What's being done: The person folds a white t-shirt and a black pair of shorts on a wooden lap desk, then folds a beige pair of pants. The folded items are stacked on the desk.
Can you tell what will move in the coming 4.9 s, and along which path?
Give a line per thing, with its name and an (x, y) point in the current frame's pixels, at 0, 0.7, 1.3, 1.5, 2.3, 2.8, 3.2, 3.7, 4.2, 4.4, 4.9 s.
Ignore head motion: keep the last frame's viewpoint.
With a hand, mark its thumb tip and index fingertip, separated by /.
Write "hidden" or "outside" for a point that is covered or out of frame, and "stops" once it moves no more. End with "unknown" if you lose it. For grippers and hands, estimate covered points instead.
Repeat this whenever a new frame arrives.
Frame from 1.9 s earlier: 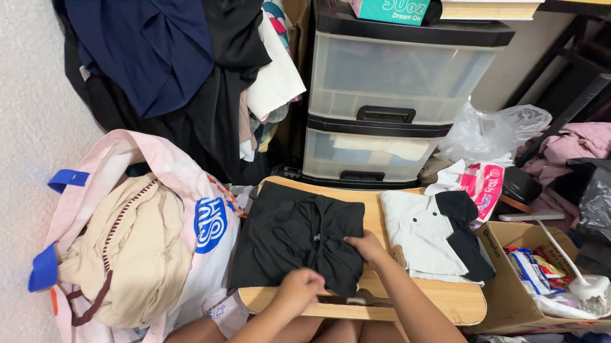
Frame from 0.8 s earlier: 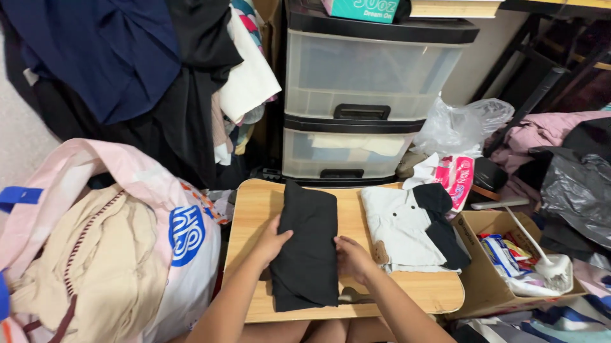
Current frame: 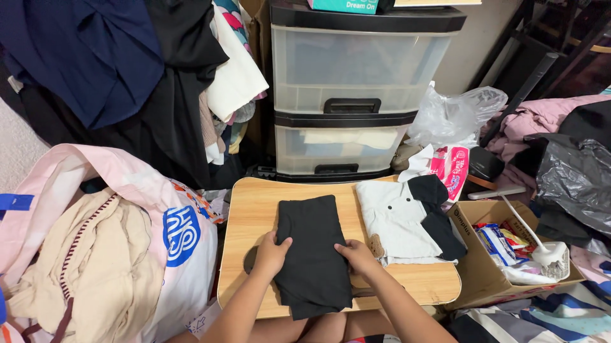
black shorts: (312, 255) (316, 261) (319, 182) (321, 237) (318, 234) (323, 230) (320, 235) (366, 204) (402, 211) (410, 210) (407, 218)
left hand: (289, 239)/(277, 231) (296, 257)/(283, 245) (305, 209)/(276, 172) (301, 263)/(300, 239) (288, 225)/(287, 231) (321, 225)/(322, 202) (304, 228)/(289, 213) (325, 216)/(311, 195) (409, 244)/(414, 227) (407, 233)/(414, 223) (185, 240)/(173, 230)
right hand: (335, 246)/(338, 249) (335, 251)/(324, 246) (342, 210)/(343, 198) (349, 255)/(343, 225) (347, 223)/(346, 230) (331, 227)/(338, 205) (330, 231)/(359, 216) (383, 207)/(378, 202) (412, 233)/(400, 236) (399, 252)/(383, 246) (271, 264)/(266, 252)

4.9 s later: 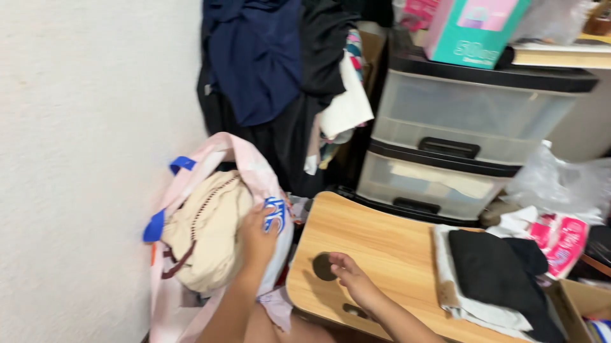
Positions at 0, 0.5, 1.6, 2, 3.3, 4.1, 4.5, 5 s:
beige garment with maroon trim: (205, 229) (211, 229) (324, 249) (341, 251) (397, 252) (381, 262) (376, 253) (383, 260)
left hand: (277, 221)/(271, 210) (213, 238)/(194, 222) (302, 263)/(300, 241) (286, 264)/(290, 237) (296, 204)/(295, 196) (341, 327)/(341, 312) (372, 277)/(377, 265) (337, 212)/(343, 209)
right hand: (335, 267)/(332, 256) (284, 269)/(282, 259) (418, 243)/(414, 248) (430, 250)/(432, 238) (566, 275)/(539, 267) (443, 313)/(442, 317) (402, 295)/(403, 269) (478, 265)/(470, 254)

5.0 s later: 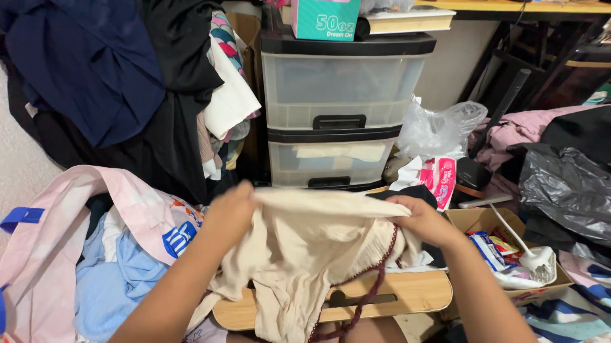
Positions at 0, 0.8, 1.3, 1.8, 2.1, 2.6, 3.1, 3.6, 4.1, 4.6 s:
beige garment with maroon trim: (310, 243) (327, 246) (341, 249) (355, 243) (360, 244) (349, 249) (338, 250) (344, 245) (329, 236) (328, 271)
left hand: (250, 212)/(256, 207) (221, 249)/(222, 242) (216, 294)/(214, 278) (274, 231)/(271, 231) (243, 267)/(235, 267) (270, 264)/(248, 269) (241, 249)/(246, 234) (224, 234)/(221, 233) (96, 205)/(109, 199) (236, 221)/(223, 212)
right hand: (391, 217)/(383, 209) (429, 185)/(418, 191) (480, 211)/(471, 215) (496, 215)/(485, 220) (502, 218)/(490, 218) (453, 210)/(465, 207) (422, 220)/(437, 210) (448, 194)/(447, 203) (528, 165)/(514, 149) (412, 219)/(427, 206)

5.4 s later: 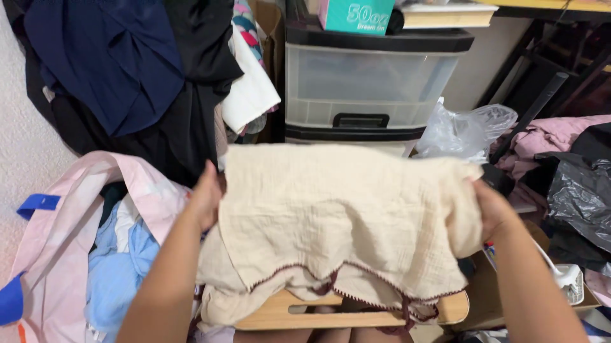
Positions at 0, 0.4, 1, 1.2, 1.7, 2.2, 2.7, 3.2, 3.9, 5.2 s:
beige garment with maroon trim: (342, 217) (336, 263) (332, 254) (324, 256) (332, 247) (344, 258) (337, 237) (330, 252) (331, 246) (336, 241)
left hand: (215, 162)/(244, 170) (239, 233)/(249, 231) (216, 222)/(222, 220) (221, 235)/(228, 241) (200, 228)/(206, 220) (215, 248)/(221, 254) (182, 210)/(173, 200) (207, 251)/(198, 225) (182, 214)/(183, 204) (241, 287)/(248, 259)
right hand: (470, 180)/(447, 188) (485, 238)/(476, 241) (474, 218)/(459, 220) (442, 245)/(431, 247) (478, 220)/(458, 216) (501, 217)/(475, 219) (515, 189)/(499, 186) (463, 211)/(458, 214) (491, 195)/(483, 194) (422, 295)/(418, 295)

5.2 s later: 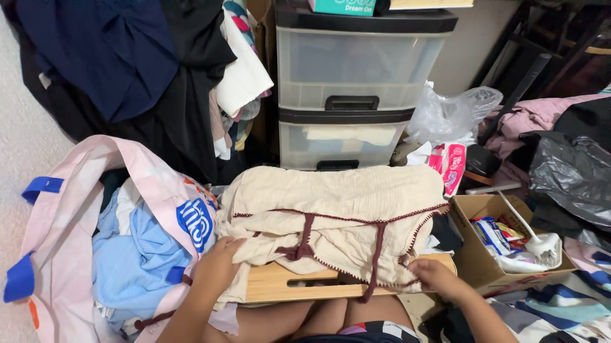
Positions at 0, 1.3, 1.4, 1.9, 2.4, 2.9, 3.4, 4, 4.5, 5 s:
beige garment with maroon trim: (329, 219) (326, 225) (325, 228) (326, 228) (328, 244) (330, 247) (328, 246) (339, 243) (334, 248) (339, 247)
left hand: (239, 265)/(244, 238) (227, 251)/(220, 258) (229, 257)/(222, 248) (232, 288)/(224, 261) (209, 236)/(221, 237) (257, 299)/(243, 268) (237, 256)/(235, 243) (300, 331)/(276, 296) (285, 323)/(284, 311) (215, 233)/(211, 226)
right hand: (414, 267)/(410, 268) (423, 228)/(404, 223) (394, 253)/(386, 248) (362, 257)/(361, 263) (438, 233)/(423, 230) (389, 297)/(388, 282) (339, 264)/(346, 262) (465, 236)/(455, 227) (419, 287)/(421, 263) outside

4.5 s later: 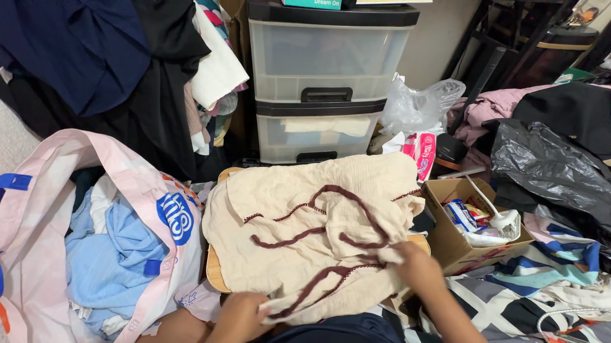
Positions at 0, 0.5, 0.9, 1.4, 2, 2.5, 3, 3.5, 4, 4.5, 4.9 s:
beige garment with maroon trim: (315, 233) (319, 228) (326, 229) (328, 223) (323, 232) (311, 220) (314, 204) (301, 221) (304, 216) (304, 220) (324, 199)
left hand: (270, 307)/(268, 295) (197, 223)/(193, 217) (306, 315)/(304, 288) (253, 264)/(264, 247) (183, 224)/(191, 210) (231, 236)/(230, 233) (211, 207)/(214, 206) (201, 232)/(195, 229) (185, 226)/(187, 228) (179, 246)/(178, 248) (166, 188)/(175, 190)
right hand: (395, 266)/(397, 244) (602, 258)/(556, 244) (573, 250)/(545, 235) (600, 213)/(573, 196) (521, 112)/(500, 100) (415, 226)/(412, 237) (435, 193)/(429, 194) (434, 210)/(442, 203) (419, 199)/(417, 201) (417, 257)/(418, 257) (486, 171)/(479, 171)

